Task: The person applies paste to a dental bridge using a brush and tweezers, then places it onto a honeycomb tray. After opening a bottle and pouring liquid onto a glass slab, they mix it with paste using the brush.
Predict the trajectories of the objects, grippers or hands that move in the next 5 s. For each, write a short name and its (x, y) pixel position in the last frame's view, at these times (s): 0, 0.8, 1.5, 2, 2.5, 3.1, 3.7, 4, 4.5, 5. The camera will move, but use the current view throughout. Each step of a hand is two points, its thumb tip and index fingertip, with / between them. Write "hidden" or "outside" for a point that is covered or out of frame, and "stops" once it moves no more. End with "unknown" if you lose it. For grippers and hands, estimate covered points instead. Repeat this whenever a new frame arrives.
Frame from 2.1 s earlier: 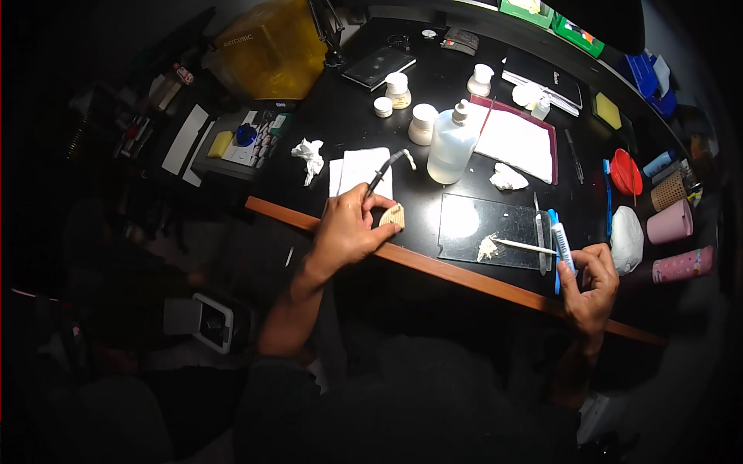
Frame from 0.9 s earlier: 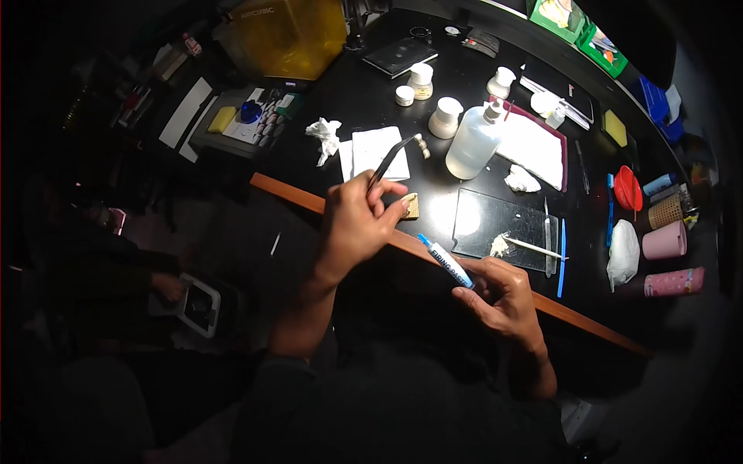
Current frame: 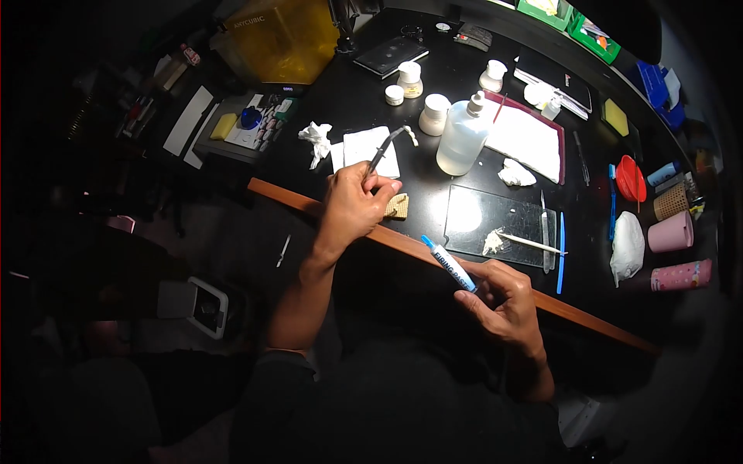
black curved tweezers: (381, 152) (401, 163) (393, 155) (396, 160) (359, 145) (356, 177) (334, 172) (342, 169) (335, 165) (370, 166)
small white dental bridge: (413, 138) (446, 160) (432, 145) (435, 153) (392, 129) (390, 169) (361, 154) (375, 152) (366, 145) (401, 151)
white and blue firing paste syringe: (452, 267) (440, 259) (442, 262) (443, 263) (445, 261) (416, 250) (403, 241) (428, 246) (449, 250) (487, 277)
small blue syringe cap: (426, 241) (416, 233) (418, 237) (418, 237) (420, 236) (392, 226) (377, 224) (371, 208) hidden hidden
left hand: (397, 184)/(369, 193) (402, 197)/(396, 189) (400, 197)/(380, 197) (406, 192)/(388, 194) (386, 179)/(352, 187) (384, 216)/(345, 219) (375, 212)/(334, 217) (367, 201)/(341, 210) (356, 199)/(352, 190) (389, 207)/(361, 207)
right hand: (455, 297)/(459, 261) (446, 288)/(447, 253) (446, 291)/(448, 255) (448, 291)/(450, 255) (449, 291)/(452, 256) (420, 278)/(422, 247) (429, 262)/(415, 247) (441, 269)/(439, 245) (451, 276)/(459, 249) (485, 325)/(473, 261)

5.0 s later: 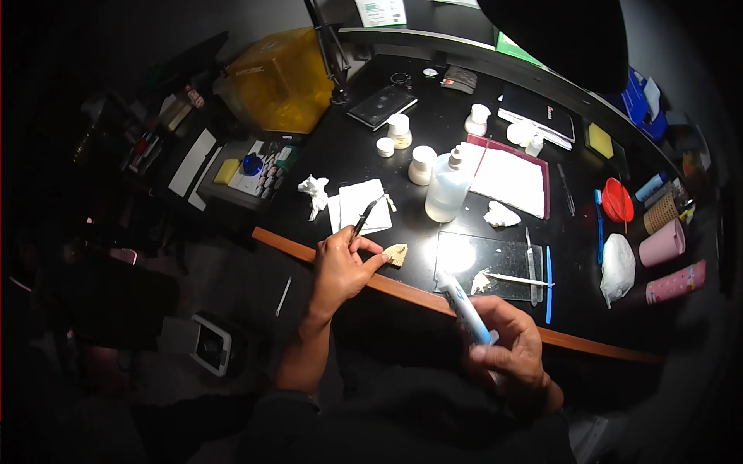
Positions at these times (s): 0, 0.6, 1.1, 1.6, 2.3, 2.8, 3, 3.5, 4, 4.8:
black curved tweezers: (363, 218) (355, 219) (364, 225) (368, 227) stops
white and blue firing paste syringe: (468, 317) (469, 375) (458, 318) (471, 298) (432, 273) (432, 273) (434, 272) (444, 267) (451, 264) (426, 274)
left hand: (382, 256)/(357, 256) (379, 258)/(353, 257) (386, 258)/(371, 252) (380, 258)/(350, 260) (382, 256)/(358, 259) (380, 257)/(361, 259) (380, 257)/(361, 258) (375, 253)/(352, 259) stops
right hand: (467, 358)/(455, 303) outside/(452, 424) (460, 359)/(450, 328) (480, 322)/(485, 302) (448, 286)/(453, 276) (452, 286)/(454, 277) (451, 284)/(455, 274) (459, 282)/(463, 270) (470, 280)/(472, 268) (449, 286)/(450, 277)

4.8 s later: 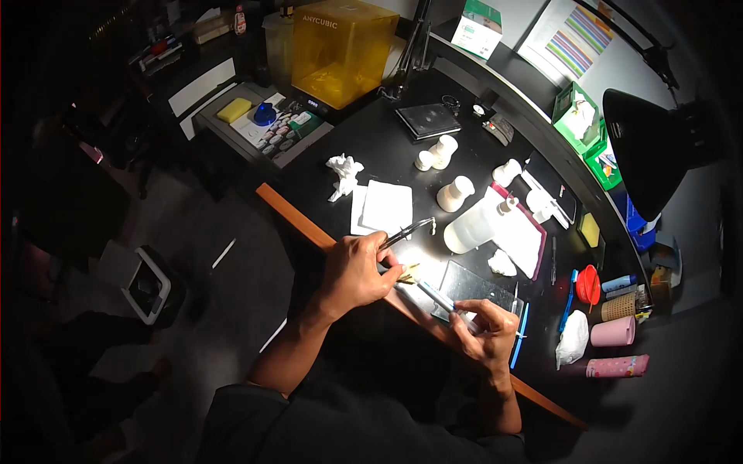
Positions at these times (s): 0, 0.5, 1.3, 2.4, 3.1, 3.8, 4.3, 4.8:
white and blue firing paste syringe: (438, 297) (438, 296) (438, 297) (437, 297) (443, 286) (443, 286) (441, 285) (519, 309)
right hand: (456, 315)/(459, 306) (455, 314)/(459, 306) (456, 312)/(460, 304) (455, 314)/(459, 308) (459, 304)/(463, 298) (458, 303)/(462, 296) (457, 302)/(461, 295) (525, 328)/(528, 322)

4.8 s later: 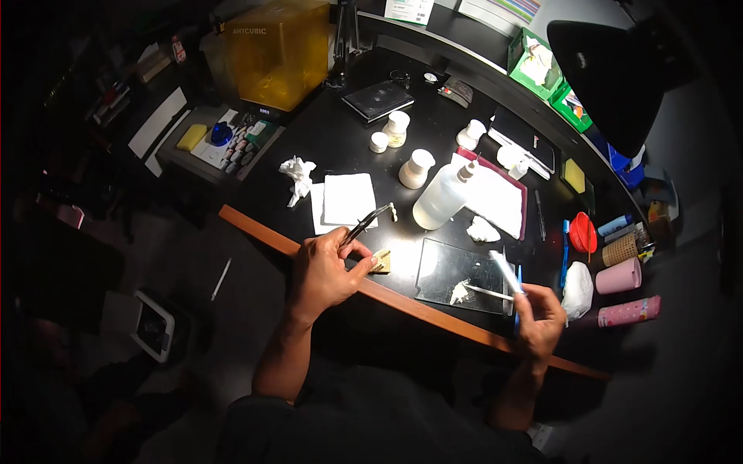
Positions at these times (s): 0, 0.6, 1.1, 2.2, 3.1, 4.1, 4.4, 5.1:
black curved tweezers: (358, 230) (361, 220) (435, 296) (454, 281) (458, 261) (433, 246) stops
small white dental bridge: (394, 213) (392, 212) (443, 265) (433, 267) (433, 262) (406, 249) stops
beige honeycomb tray: (380, 262) (384, 262) (384, 262) (384, 262) (396, 261) stops
white and blue firing paste syringe: (507, 275) (554, 295) (549, 289) stops
left hand: (371, 258)/(352, 259) (350, 235)/(352, 258) (419, 318)/(423, 305) (362, 263)/(366, 249) (401, 279)/(400, 234) (406, 272)/(397, 232) stops
right hand: (518, 294)/(520, 287) (553, 310)/(561, 305) (429, 332)/(432, 320) (456, 299)/(461, 304) (463, 272)/(471, 271) (441, 256)/(441, 243) stops

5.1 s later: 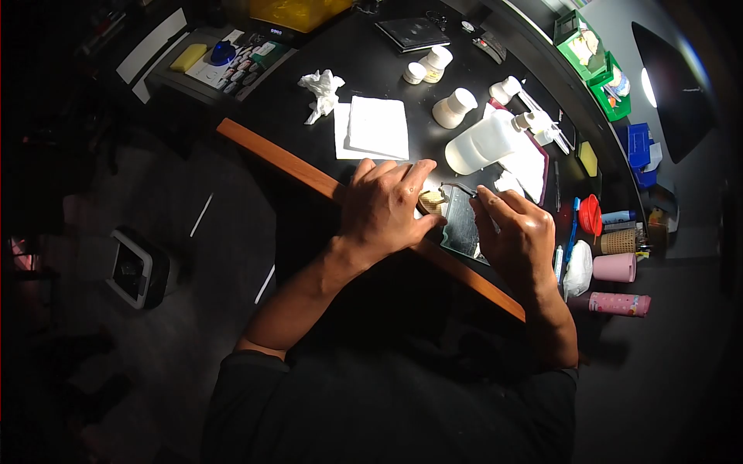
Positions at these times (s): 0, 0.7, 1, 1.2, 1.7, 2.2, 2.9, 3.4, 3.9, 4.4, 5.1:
black curved tweezers: (471, 193) (466, 193) (464, 196) (461, 195) (460, 196) stops
left hand: (432, 214)/(433, 167) (441, 218)/(432, 166) (440, 219)/(431, 167) (441, 219)/(431, 167) (446, 220)/(430, 167) (449, 220)/(430, 166) (454, 223)/(428, 170) stops

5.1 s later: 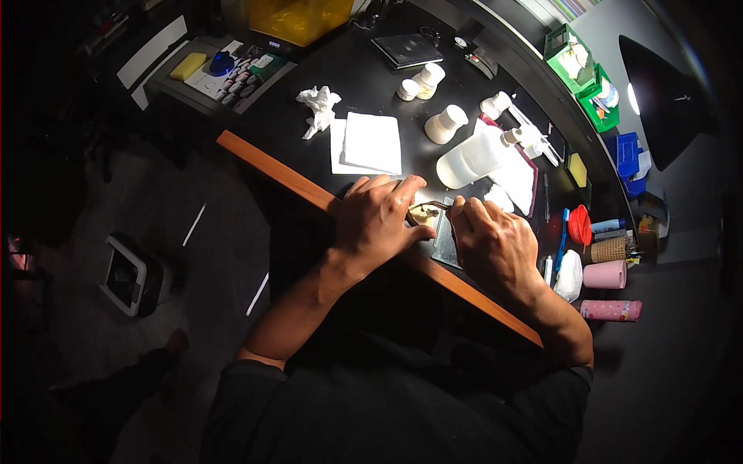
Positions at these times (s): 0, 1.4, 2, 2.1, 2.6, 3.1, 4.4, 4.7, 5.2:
right hand: (459, 225)/(463, 211) (458, 218)/(459, 197) (461, 219)/(455, 189) (461, 219)/(453, 187) (461, 220)/(456, 193) (463, 221)/(458, 193) (456, 217)/(447, 193) stops

